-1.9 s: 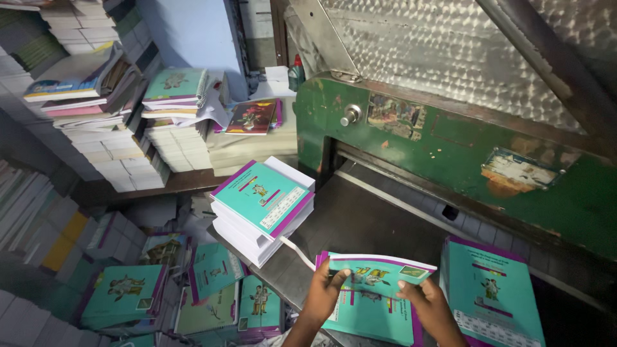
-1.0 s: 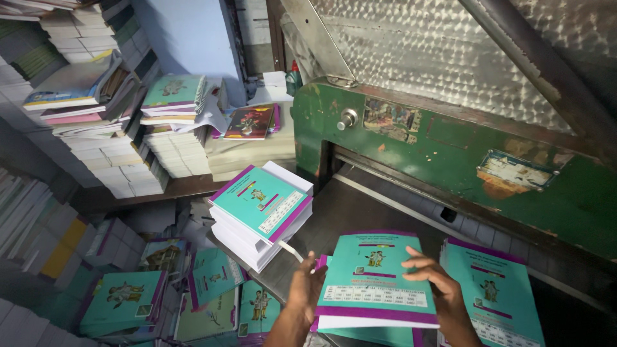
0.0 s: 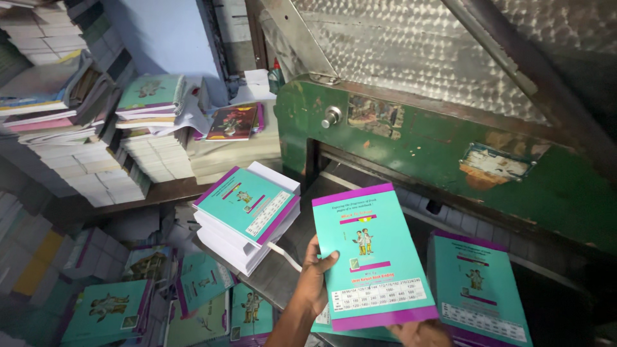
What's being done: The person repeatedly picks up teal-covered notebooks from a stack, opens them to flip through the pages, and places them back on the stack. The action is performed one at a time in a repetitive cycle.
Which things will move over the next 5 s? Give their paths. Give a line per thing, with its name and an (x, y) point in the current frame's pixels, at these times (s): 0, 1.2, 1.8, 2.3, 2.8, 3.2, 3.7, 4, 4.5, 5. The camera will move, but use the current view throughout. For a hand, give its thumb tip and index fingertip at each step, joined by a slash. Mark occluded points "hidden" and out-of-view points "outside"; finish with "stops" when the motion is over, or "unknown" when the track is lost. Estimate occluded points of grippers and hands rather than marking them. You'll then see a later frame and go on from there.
teal notebook with purple edges: (370, 254) (425, 267) (491, 277) (480, 283) stops
teal notebook with purple edges: (366, 333) (366, 333) (366, 333) (366, 333) (366, 333) (366, 333) (366, 333) (366, 333) (366, 333) (354, 296)
left hand: (340, 253)/(331, 234) (385, 251)/(379, 242) (336, 279)/(334, 268) (332, 310)/(331, 291) (330, 312)/(331, 290) (331, 312)/(331, 286) (340, 327)/(331, 284) (333, 334)/(333, 284) (325, 321)/(333, 288) (322, 319)/(332, 288)
right hand: (395, 316)/(395, 287) (447, 315)/(449, 308) (513, 326)/(522, 315) (502, 323)/(507, 319) (507, 322)/(509, 320) (518, 325)/(523, 325) (528, 319)/(553, 313) (452, 303)/(467, 283) (376, 312)/(376, 298) (382, 328)/(371, 313)

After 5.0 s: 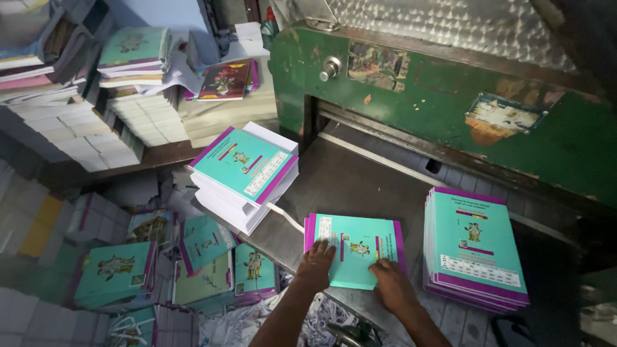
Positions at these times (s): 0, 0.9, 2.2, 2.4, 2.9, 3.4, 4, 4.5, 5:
teal notebook with purple edges: (358, 250) (354, 251) (356, 244) (355, 242) (360, 245) (366, 247) (352, 228) (337, 204) (338, 202)
left hand: (322, 275)/(332, 246) (324, 284)/(330, 256) (328, 276)/(330, 252) (329, 271)/(330, 252) (340, 280)/(337, 269) (326, 259)/(321, 246) (320, 248)/(319, 223) (311, 231)/(307, 209) (315, 230)/(312, 208)
right hand: (381, 282)/(370, 269) (378, 291)/(370, 275) (378, 283)/(376, 268) (375, 281)/(379, 278) (371, 268)/(365, 269) (374, 265)/(373, 262) (380, 244)/(375, 234) (370, 255)/(363, 248) (371, 251)/(367, 245)

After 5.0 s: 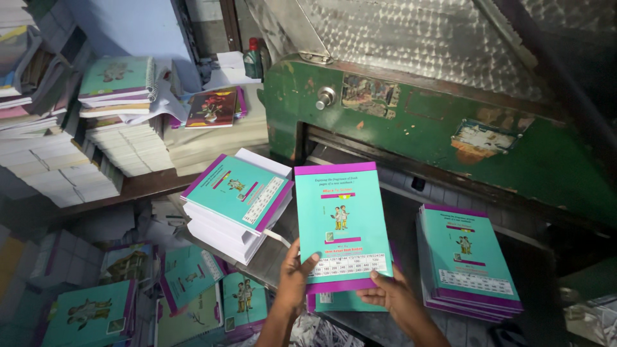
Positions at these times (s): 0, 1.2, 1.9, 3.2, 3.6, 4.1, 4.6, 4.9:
teal notebook with purple edges: (341, 226) (345, 223) (337, 223) (372, 233) (369, 233) (355, 222) (353, 229) (354, 228)
left hand: (320, 255)/(314, 233) (325, 262)/(325, 245) (325, 262)/(320, 237) (328, 256)/(328, 247) (351, 258)/(348, 241) (332, 253)/(333, 235) stops
right hand: (374, 272)/(367, 265) (379, 269)/(372, 263) (366, 273)/(380, 246) (376, 264)/(378, 255) (372, 266)/(369, 256) (391, 274)/(384, 263) (384, 280)/(385, 264) (384, 278)/(387, 264)

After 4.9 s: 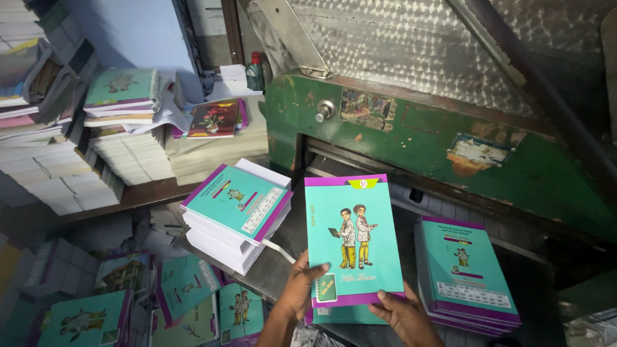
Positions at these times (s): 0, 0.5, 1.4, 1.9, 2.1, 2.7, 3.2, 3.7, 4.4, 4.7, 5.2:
teal notebook with purple edges: (353, 239) (354, 242) (361, 252) (359, 271) (360, 273) (360, 273) (362, 273) (361, 272) (339, 260) (332, 255) (330, 253)
left hand: (331, 266)/(330, 246) (331, 269)/(332, 252) (324, 270)/(327, 257) (330, 270)/(332, 262) (331, 272)/(335, 262) (337, 273)/(341, 266) (336, 272)/(340, 266) (336, 272)/(339, 266) (297, 258)/(294, 251) (279, 256)/(280, 240) (276, 244)/(285, 233)
right hand: (383, 290)/(386, 276) (382, 293)/(382, 280) (388, 266)/(385, 252) (387, 281)/(386, 270) (384, 282)/(385, 276) (383, 281)/(388, 274) (383, 280)/(388, 277) (383, 279)/(384, 275) (392, 278)/(393, 269) (397, 278)/(395, 271) (383, 280)/(379, 272)

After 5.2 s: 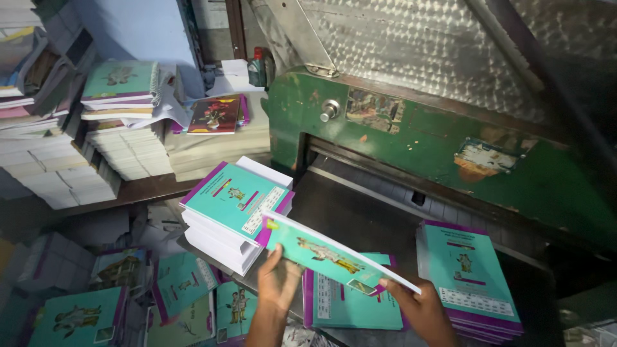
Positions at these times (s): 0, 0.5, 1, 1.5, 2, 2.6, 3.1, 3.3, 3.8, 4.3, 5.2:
teal notebook with purple edges: (333, 256) (330, 259) (330, 257) (336, 260) (336, 255) (354, 258) (357, 261) (358, 262) (356, 265) (354, 260) (358, 258)
left hand: (278, 245)/(287, 234) (306, 252)/(319, 250) (305, 256)/(314, 255) (298, 263)/(283, 255) (339, 262)/(330, 232) (329, 258)/(330, 253) (323, 258)/(327, 253) (323, 258)/(328, 252) (322, 258)/(327, 250) (318, 260)/(321, 254) (321, 268)/(296, 229)
right hand: (386, 286)/(382, 278) (381, 285)/(377, 271) (379, 283)/(379, 279) (394, 268)/(382, 252) (386, 255)/(375, 242) (372, 254)/(378, 229) (391, 261)/(414, 226) (390, 268)/(388, 258) (389, 271)/(387, 264) (406, 266)/(404, 254) (394, 278)/(392, 261)

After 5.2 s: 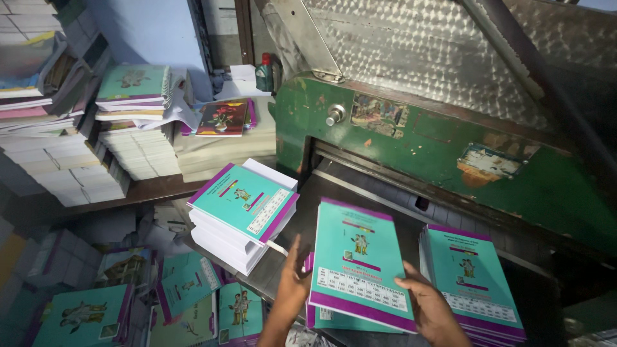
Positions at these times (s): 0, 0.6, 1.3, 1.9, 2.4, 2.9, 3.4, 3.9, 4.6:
teal notebook with purple edges: (360, 260) (355, 260) (354, 262) (354, 262) (355, 265) (354, 264) (341, 249) (347, 249) (454, 257)
left hand: (323, 269)/(299, 231) (301, 257)/(319, 252) (327, 277)/(319, 252) (327, 277)/(320, 255) (327, 279)/(325, 260) (326, 277)/(325, 260) (318, 267)/(313, 254) (327, 265)/(322, 249) (299, 271)/(305, 261)
right hand: (396, 280)/(394, 264) (392, 281)/(392, 256) (385, 284)/(390, 263) (386, 282)/(393, 264) (384, 285)/(392, 266) (384, 283)/(389, 266) (380, 295)/(376, 284) (383, 295)/(378, 289) (484, 309)/(479, 308)

